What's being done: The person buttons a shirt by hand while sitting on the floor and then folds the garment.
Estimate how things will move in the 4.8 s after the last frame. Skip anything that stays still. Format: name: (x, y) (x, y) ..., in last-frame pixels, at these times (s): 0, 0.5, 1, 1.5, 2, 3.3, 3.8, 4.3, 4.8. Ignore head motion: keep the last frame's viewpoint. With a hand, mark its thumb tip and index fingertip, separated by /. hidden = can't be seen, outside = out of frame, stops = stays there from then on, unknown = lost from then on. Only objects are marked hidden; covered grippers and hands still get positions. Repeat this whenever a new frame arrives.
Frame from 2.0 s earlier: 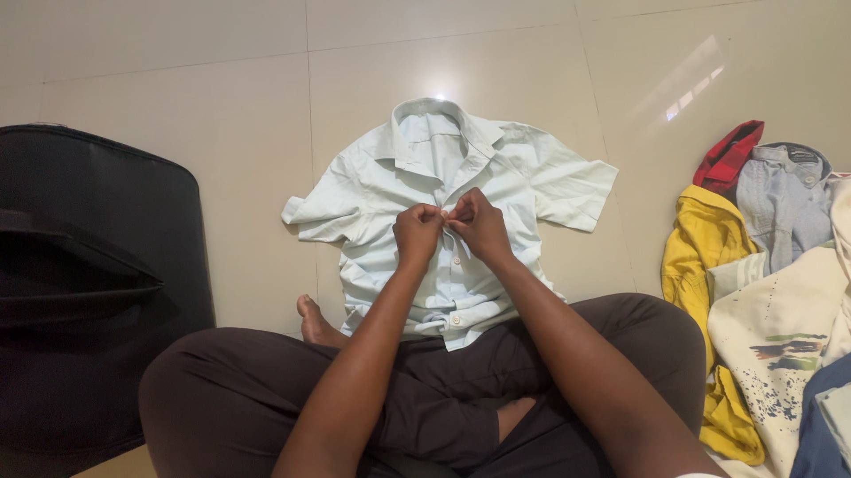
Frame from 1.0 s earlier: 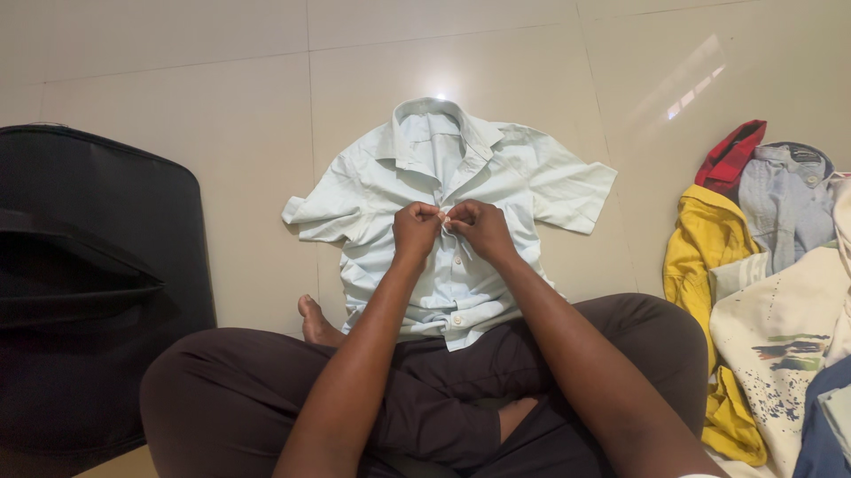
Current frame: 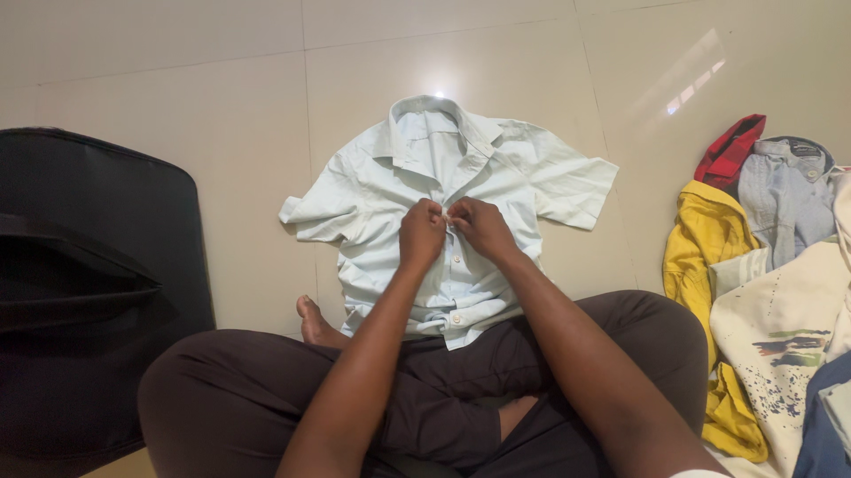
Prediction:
left hand: (443, 219)/(437, 212) (464, 249)/(424, 203) (426, 216)/(413, 216) (420, 199)/(415, 207) (420, 204)/(425, 201) (428, 204)/(430, 196) (437, 207)/(435, 203) stops
right hand: (452, 221)/(454, 214) (475, 234)/(512, 170) (478, 202)/(496, 198) (449, 204)/(450, 199) (440, 207)/(444, 205) (444, 210)/(445, 197) (446, 210)/(453, 192) (446, 205)/(456, 194) (447, 204)/(462, 197)

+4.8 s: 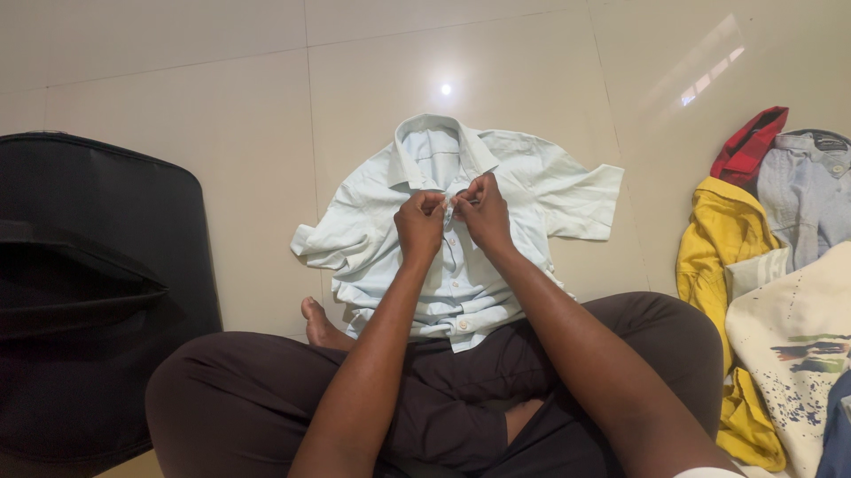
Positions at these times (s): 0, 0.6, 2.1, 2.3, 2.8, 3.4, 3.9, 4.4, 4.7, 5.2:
right hand: (456, 199)/(471, 191) (454, 201)/(468, 190) (451, 205)/(464, 194) (451, 206)/(465, 195) (445, 211)/(457, 197) (443, 211)/(458, 198) (443, 213)/(453, 203) (446, 212)/(451, 204) stops

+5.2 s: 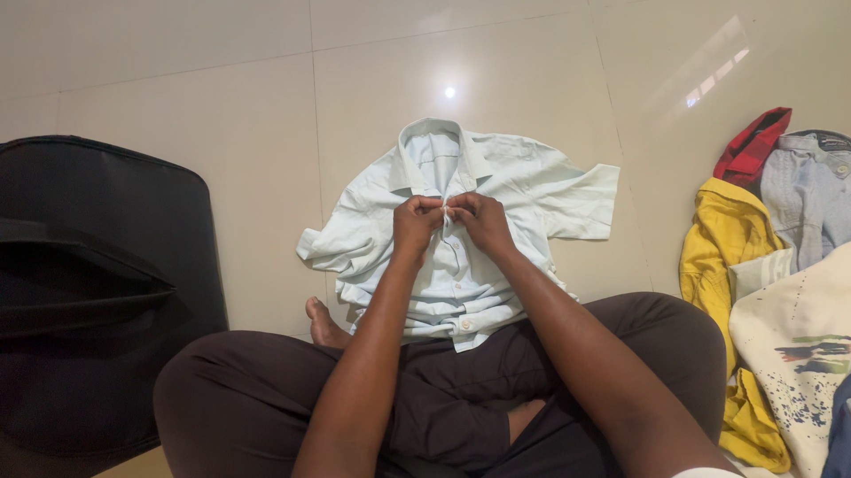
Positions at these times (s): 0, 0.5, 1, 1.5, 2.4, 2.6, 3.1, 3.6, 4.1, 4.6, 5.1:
pale mint short-sleeved shirt: (449, 236) (449, 234) (433, 223) (392, 203) (445, 189) (440, 186) (435, 191) (418, 214) (414, 199) (438, 167) (438, 162)
left hand: (445, 210)/(440, 203) (436, 209)/(432, 191) (421, 198)/(393, 166) (354, 145)/(321, 125) (341, 260)/(288, 229) (321, 238)/(286, 216) (270, 246)/(272, 237) (227, 139)/(197, 107) (284, 194)/(205, 191) (297, 214)/(294, 198) (288, 180)/(285, 161)
right hand: (453, 210)/(451, 205) (452, 216)/(447, 200) (527, 204)/(537, 172) (444, 289)/(428, 269) (512, 271)/(501, 260) (526, 260)/(519, 251) (518, 299)/(488, 292) (608, 146)/(603, 131) (554, 218)/(579, 213) (580, 183)/(602, 187) (587, 184)/(598, 174)

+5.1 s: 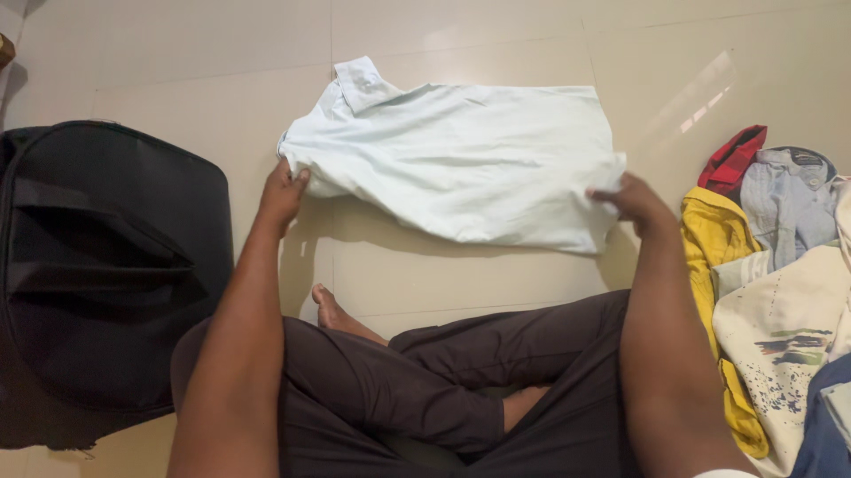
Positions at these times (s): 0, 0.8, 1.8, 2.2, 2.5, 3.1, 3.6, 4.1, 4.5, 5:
pale mint short-sleeved shirt: (452, 162) (459, 186) (451, 177) (451, 172) (447, 171) stops
left hand: (309, 171)/(307, 154) (362, 181)/(345, 155) (397, 191)/(373, 157) stops
right hand: (592, 189)/(603, 180) (544, 197)/(561, 161) (545, 190)/(577, 156) (472, 198)/(480, 162) (594, 153)/(611, 130) (601, 203)/(609, 170) (581, 200)/(613, 189) (522, 210)/(526, 191) (538, 175)/(552, 155) (606, 178)/(623, 167)

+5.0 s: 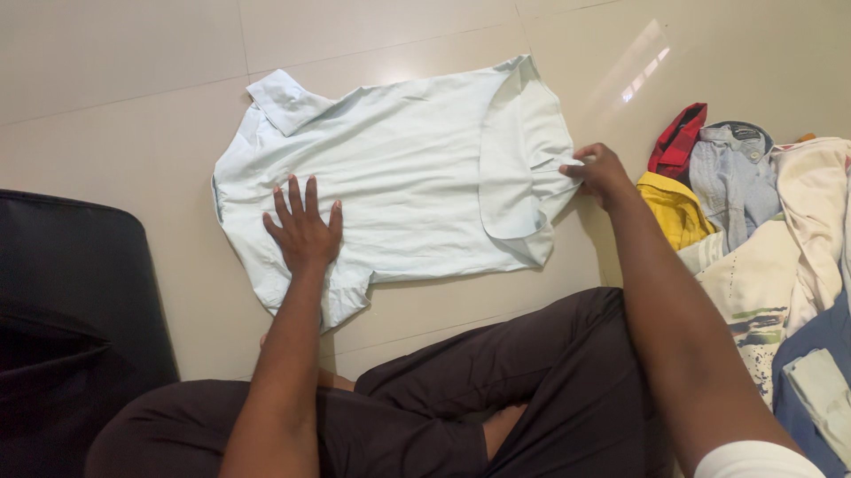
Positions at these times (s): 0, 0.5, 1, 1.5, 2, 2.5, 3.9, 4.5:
pale mint short-sleeved shirt: (391, 183) (393, 179) (396, 179) (396, 178) (395, 177) (396, 178) (415, 196) (438, 188)
left hand: (338, 206)/(309, 177) (337, 205)/(309, 175) (339, 204)/(311, 174) (338, 205)/(310, 175) (336, 204)/(308, 174) (337, 205)/(309, 176) (352, 191)/(322, 177) (297, 33)/outside
right hand: (561, 169)/(576, 155) (560, 149)/(576, 145) (585, 139)/(600, 125) (601, 227)/(601, 224) (517, 181)/(527, 178) (575, 149)/(583, 140) (447, 207)/(442, 173) (439, 214)/(430, 178)

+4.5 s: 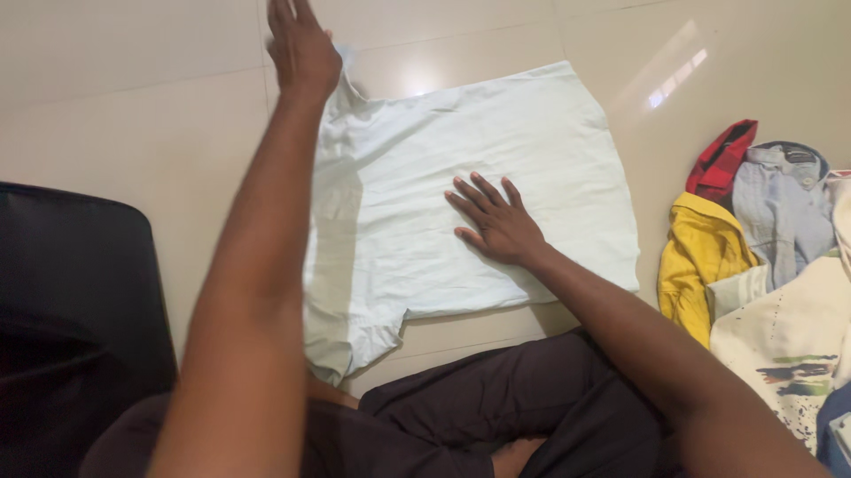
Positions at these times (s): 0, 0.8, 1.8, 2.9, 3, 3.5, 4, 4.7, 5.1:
pale mint short-sleeved shirt: (459, 203) (429, 205) (429, 202) (451, 209) (461, 206) (453, 189) (442, 188) (439, 188) (441, 180)
left hand: (321, 34)/outside (327, 183)/(297, 147) (329, 177)/(305, 142) (314, 296)/(281, 276) (307, 310)/(280, 301) (298, 297)/(277, 287) (283, 299)/(300, 283) (270, 294)/(290, 274) (281, 291)/(299, 265)
right hand: (458, 232)/(450, 193) (464, 194)/(478, 164) (531, 175)/(541, 137) (549, 258)/(554, 235) (512, 300)/(515, 277) (599, 264)/(598, 255) (637, 261)/(622, 253) (657, 231)/(651, 224) (632, 267)/(634, 242)

